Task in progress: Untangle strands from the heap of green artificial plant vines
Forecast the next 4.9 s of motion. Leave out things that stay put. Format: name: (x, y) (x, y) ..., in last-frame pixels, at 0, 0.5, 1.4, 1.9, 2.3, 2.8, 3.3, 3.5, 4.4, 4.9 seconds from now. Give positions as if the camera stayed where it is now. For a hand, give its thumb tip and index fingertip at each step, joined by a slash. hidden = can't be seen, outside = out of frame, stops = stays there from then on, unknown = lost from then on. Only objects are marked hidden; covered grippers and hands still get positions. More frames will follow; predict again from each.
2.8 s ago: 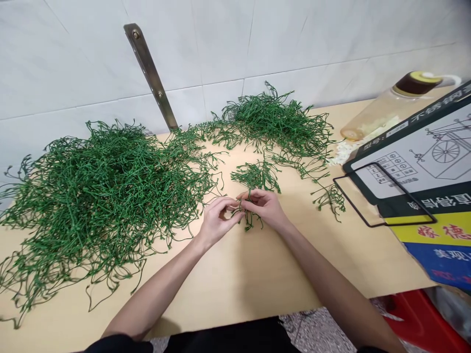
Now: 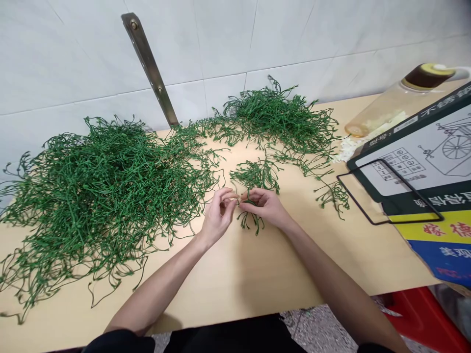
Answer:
left hand: (236, 202)/(231, 191) (235, 201)/(234, 196) (240, 205)/(241, 200) (239, 205)/(233, 196) (242, 207)/(237, 198) (237, 201)/(228, 183) (235, 203)/(231, 194) (235, 204)/(235, 198) (234, 201)/(236, 202) (219, 195)/(214, 177)
right hand: (239, 206)/(241, 201) (240, 204)/(242, 200) (244, 202)/(247, 196) (239, 204)/(242, 201) (241, 202)/(242, 199) (240, 202)/(242, 197) (240, 203)/(243, 198) (241, 202)/(244, 197) (241, 201)/(245, 198) (250, 193)/(247, 195)

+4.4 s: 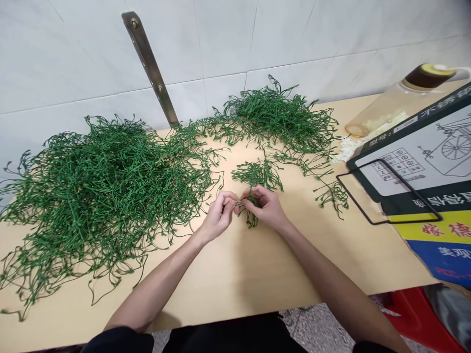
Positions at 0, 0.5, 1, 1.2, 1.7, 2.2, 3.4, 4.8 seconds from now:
left hand: (234, 201)/(235, 201) (219, 194)/(214, 177) (241, 207)/(241, 196) (238, 205)/(241, 198) (240, 207)/(243, 204) (239, 204)/(237, 204) (241, 205)/(243, 206) (237, 203)/(240, 205)
right hand: (241, 200)/(245, 197) (250, 193)/(247, 195) (246, 199)/(247, 194) (247, 197)/(248, 193) (251, 199)/(249, 193) (245, 201)/(245, 195) (247, 206)/(244, 201) (244, 202)/(245, 197)

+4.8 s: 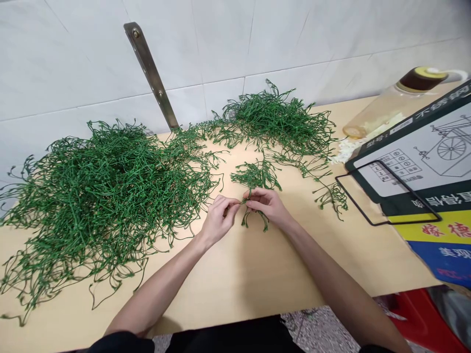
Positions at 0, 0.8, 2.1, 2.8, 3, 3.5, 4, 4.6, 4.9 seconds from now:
left hand: (237, 205)/(240, 207) (243, 211)/(243, 203) (237, 206)/(235, 198) (239, 207)/(242, 210) (239, 208)/(239, 213) (237, 206)/(237, 215) (239, 208)/(239, 217) stops

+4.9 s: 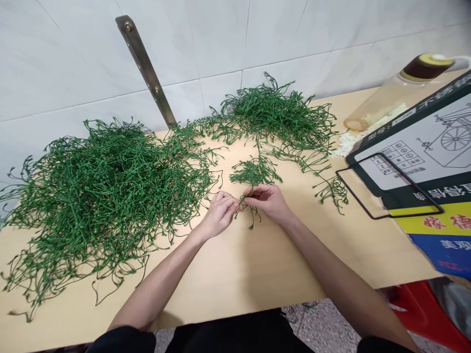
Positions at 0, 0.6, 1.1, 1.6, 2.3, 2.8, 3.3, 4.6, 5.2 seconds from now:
left hand: (239, 204)/(241, 213) (238, 203)/(235, 218) (213, 186)/(208, 180) (226, 200)/(235, 202) (230, 198)/(232, 198) (237, 204)/(243, 201) (237, 201)/(238, 190) (232, 196)/(228, 193) (235, 203)/(237, 192)
right hand: (243, 201)/(245, 195) (240, 195)/(243, 192) (250, 188)/(247, 184) (249, 195)/(246, 188) (246, 199)/(244, 194) (245, 197)/(246, 196) (244, 200)/(243, 196) (244, 197)/(245, 192) (245, 195)/(246, 191)

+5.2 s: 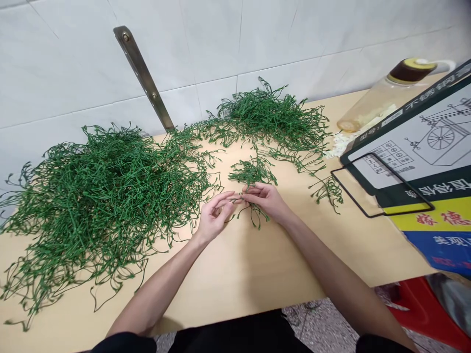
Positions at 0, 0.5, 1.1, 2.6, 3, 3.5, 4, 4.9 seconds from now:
left hand: (232, 205)/(235, 194) (235, 203)/(229, 195) (235, 204)/(238, 205) (228, 203)/(229, 214) (231, 200)/(234, 201) (232, 201)/(233, 208) (233, 201)/(233, 213) (233, 204)/(241, 202)
right hand: (242, 197)/(243, 193) (242, 199)/(244, 194) (240, 200)/(248, 196) (235, 203)/(242, 201) (237, 203)/(245, 197) (238, 208)/(242, 200) (238, 202)/(246, 197) (242, 200)/(245, 195)

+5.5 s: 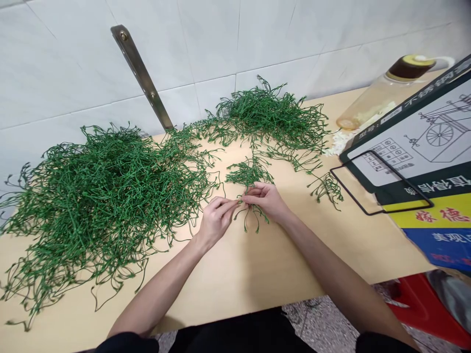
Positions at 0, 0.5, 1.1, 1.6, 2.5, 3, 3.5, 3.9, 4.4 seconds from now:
left hand: (236, 206)/(240, 203) (233, 203)/(236, 207) (232, 202)/(234, 211) (222, 196)/(225, 192) (226, 204)/(237, 204) (239, 207)/(237, 201) (239, 206)/(240, 204) (238, 205)/(239, 204) (237, 204)/(239, 201)
right hand: (240, 201)/(245, 195) (237, 202)/(244, 196) (236, 199)/(245, 200) (246, 186)/(253, 187) (242, 196)/(246, 191) (241, 198)/(245, 192) stops

